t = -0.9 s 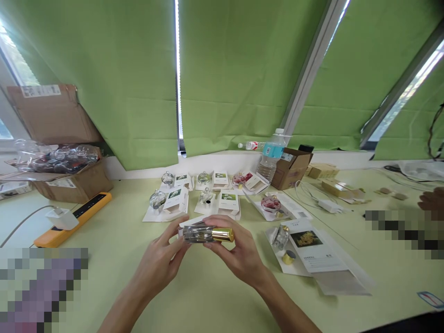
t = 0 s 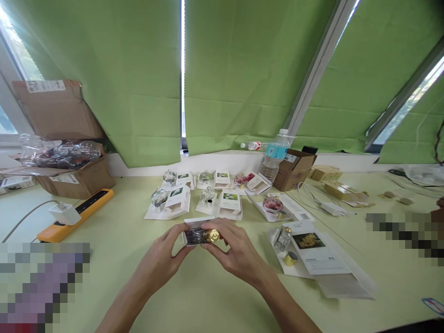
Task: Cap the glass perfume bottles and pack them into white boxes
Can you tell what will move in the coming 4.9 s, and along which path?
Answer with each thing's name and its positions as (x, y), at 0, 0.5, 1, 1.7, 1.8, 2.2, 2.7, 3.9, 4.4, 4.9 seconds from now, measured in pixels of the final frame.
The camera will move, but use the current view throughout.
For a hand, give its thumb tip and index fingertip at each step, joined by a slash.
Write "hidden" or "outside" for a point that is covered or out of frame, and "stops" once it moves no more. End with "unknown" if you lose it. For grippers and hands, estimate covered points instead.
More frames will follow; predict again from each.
left hand: (189, 244)/(191, 231) (189, 245)/(193, 231) (190, 246)/(195, 233) (190, 245)/(195, 234) (190, 245)/(195, 234) (190, 245)/(196, 234) (190, 246)/(195, 234) (189, 247)/(196, 234) (190, 247)/(197, 234) (185, 240)/(182, 223)
right hand: (207, 245)/(202, 228) (207, 246)/(201, 231) (206, 245)/(201, 230) (207, 243)/(199, 230) (207, 243)/(202, 236) (207, 244)/(199, 237) (206, 243)/(200, 242) (200, 248)/(196, 239) (203, 245)/(202, 247) (205, 243)/(201, 238)

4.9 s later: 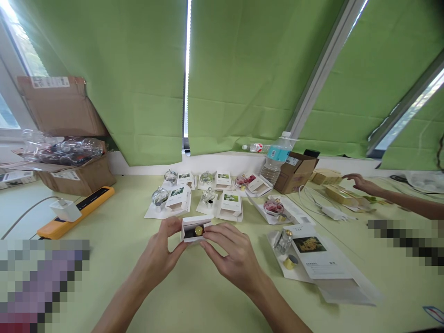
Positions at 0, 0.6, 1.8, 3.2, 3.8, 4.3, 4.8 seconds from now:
white perfume box with yellow flower picture: (196, 229) (197, 229) (195, 234) (195, 236) (195, 236) (196, 239) (193, 243)
left hand: (185, 240)/(183, 223) (187, 238)/(190, 228) (185, 225)/(185, 223) (185, 226)/(189, 221) (186, 226)/(188, 220) (191, 231)/(192, 225) (198, 243)/(195, 235)
right hand: (206, 244)/(202, 238) (213, 233)/(206, 228) (211, 226)/(206, 218) (208, 230)/(202, 223) (208, 231)/(201, 227) (208, 230)/(201, 217) (201, 248)/(193, 222)

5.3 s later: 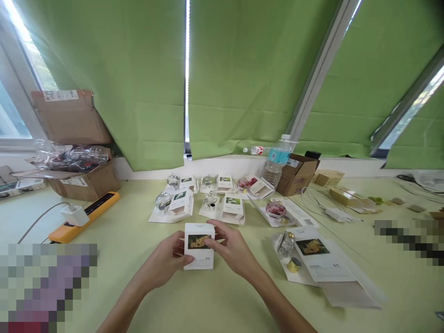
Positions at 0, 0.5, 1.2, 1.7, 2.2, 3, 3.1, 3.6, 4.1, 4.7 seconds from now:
white perfume box with yellow flower picture: (199, 246) (187, 249) (128, 218) (139, 193) (144, 186) (151, 177) stops
left hand: (194, 256)/(197, 241) (187, 249)/(187, 235) (129, 216)/(126, 208) (137, 191)/(136, 186) unknown
right hand: (207, 239)/(204, 224) (201, 250)/(196, 228) (201, 257)/(192, 249) (201, 257)/(193, 255) (202, 257)/(195, 256) (203, 255)/(200, 257) (205, 250)/(201, 254) (207, 245)/(204, 250) (211, 241)/(210, 249) (288, 275)/(290, 273)

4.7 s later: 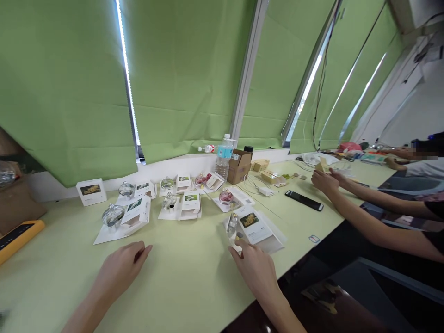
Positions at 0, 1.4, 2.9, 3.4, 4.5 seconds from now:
uncapped round glass perfume bottle: (232, 225) (216, 232) (160, 249) (134, 239) (117, 254)
small gold bottle cap: (239, 239) (221, 249) (168, 267) (166, 264) hidden
white perfume box with yellow flower picture: (255, 228) (239, 237) (186, 248) stops
flat white cardboard insert: (246, 233) (230, 247) (177, 259) (174, 255) (174, 255)
left hand: (149, 248)/(137, 265) (152, 251)/(140, 268) (162, 251)/(157, 259) (137, 242)/(121, 255) (120, 254)/(102, 272)
right hand: (233, 247)/(235, 246) (216, 262)/(215, 272) (166, 279)/(162, 279) (164, 268)/(163, 269) (130, 292)/(122, 286)

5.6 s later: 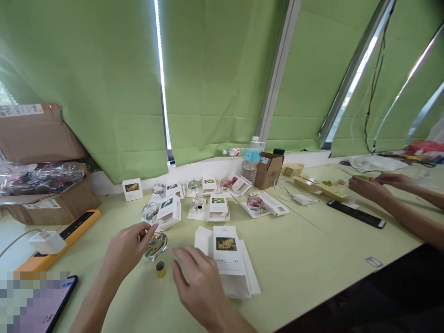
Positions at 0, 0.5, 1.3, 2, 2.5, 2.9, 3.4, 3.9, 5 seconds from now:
white perfume box with yellow flower picture: (228, 253) (228, 253) (205, 246) (207, 246) (208, 230) (199, 215) (183, 213) (193, 238) (190, 239)
flat white cardboard insert: (212, 252) (213, 260) (201, 255) stops
left hand: (157, 228)/(150, 240) (174, 237)/(168, 252) (177, 237)/(175, 245) (185, 243)/(183, 248) (185, 245)/(187, 228) (185, 243)/(181, 219) (176, 226)/(167, 219) (177, 227)/(175, 227) (187, 233)/(189, 224)
right hand: (177, 265)/(171, 256) (245, 248)/(246, 241) (212, 219)/(217, 229) (210, 224)/(215, 227) (216, 209)/(222, 217) (217, 206)/(218, 213) (208, 215)/(204, 220) (212, 214)/(198, 220) (201, 236)/(194, 227)

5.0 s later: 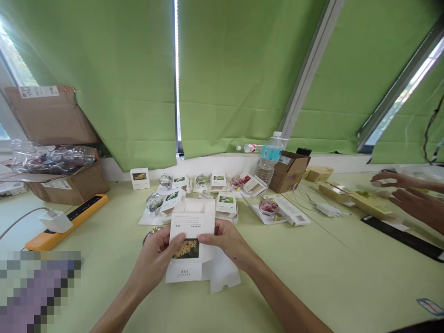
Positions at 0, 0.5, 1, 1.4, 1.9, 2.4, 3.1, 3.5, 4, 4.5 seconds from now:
white perfume box with yellow flower picture: (189, 243) (192, 247) (193, 248) (195, 253) (195, 255) (200, 261) (201, 263) (202, 264) (203, 267) (203, 272)
left hand: (186, 235)/(191, 224) (184, 230)/(180, 215) (185, 232)/(176, 213) (185, 233)/(176, 209) (186, 236)/(183, 220) (193, 244)/(192, 230) (194, 245)/(192, 231) (195, 244)/(186, 223) (195, 246)/(195, 226) (198, 252)/(197, 228)
right hand: (201, 240)/(196, 228) (206, 231)/(198, 222) (206, 231)/(198, 216) (208, 228)/(204, 210) (209, 229)/(205, 219) (219, 215)/(206, 216) (211, 223)/(205, 223) (208, 226)/(203, 223) (207, 228)/(199, 227) (203, 232)/(199, 230)

